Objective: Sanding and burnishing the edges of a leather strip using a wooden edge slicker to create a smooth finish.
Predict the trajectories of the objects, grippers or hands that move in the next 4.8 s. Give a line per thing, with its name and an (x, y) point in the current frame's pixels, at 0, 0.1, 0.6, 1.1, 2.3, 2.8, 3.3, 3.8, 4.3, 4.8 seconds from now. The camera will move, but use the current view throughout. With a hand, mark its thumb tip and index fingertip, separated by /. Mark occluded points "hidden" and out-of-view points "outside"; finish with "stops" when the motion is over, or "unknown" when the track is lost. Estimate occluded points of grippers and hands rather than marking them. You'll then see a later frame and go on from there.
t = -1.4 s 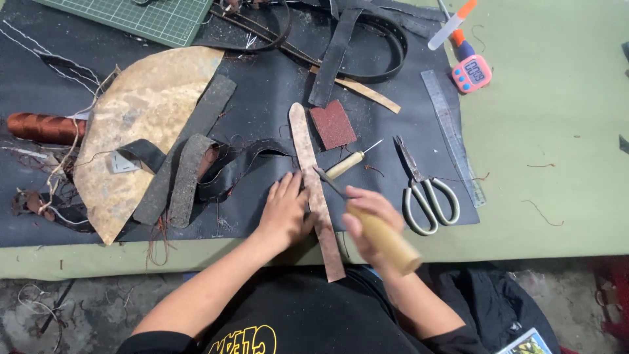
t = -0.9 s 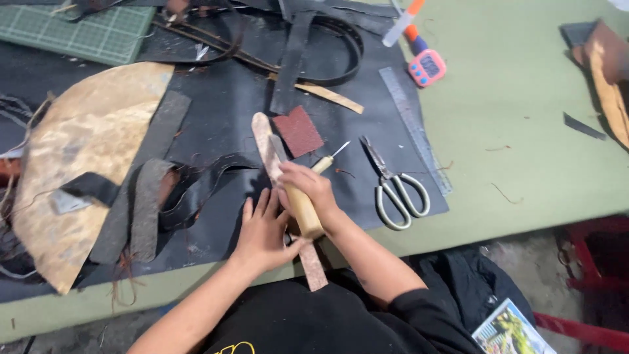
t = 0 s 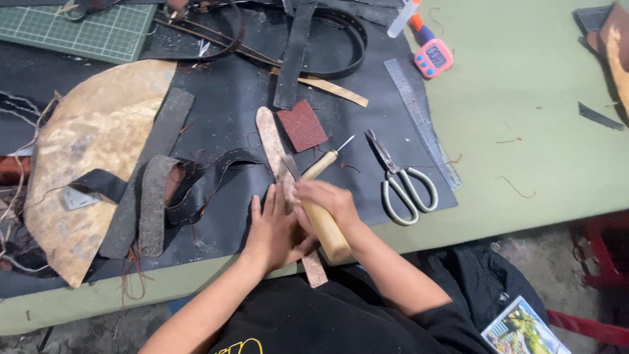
wooden-handled knife: (314, 211) (315, 219) (313, 200) (293, 188) (282, 162) (284, 165) (289, 189) (296, 215) (286, 187) (281, 169)
right hand: (296, 211)/(294, 198) (296, 218)/(293, 208) (294, 200)/(293, 191) (276, 185)/(273, 178) (264, 160)/(260, 151) (267, 161)/(258, 153) (275, 184)/(267, 174) (279, 210)/(271, 203) (272, 182)/(265, 173) (267, 166)/(262, 159)

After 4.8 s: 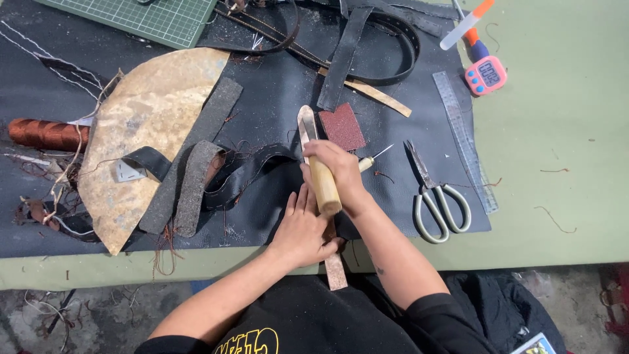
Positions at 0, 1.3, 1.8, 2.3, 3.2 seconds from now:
wooden-handled knife: (318, 169) (320, 177) (325, 193) (326, 215) (325, 172)
right hand: (306, 165)/(303, 158) (306, 174)/(305, 166) (312, 187)/(309, 179) (308, 211)/(305, 200) (431, 124)/(441, 110)

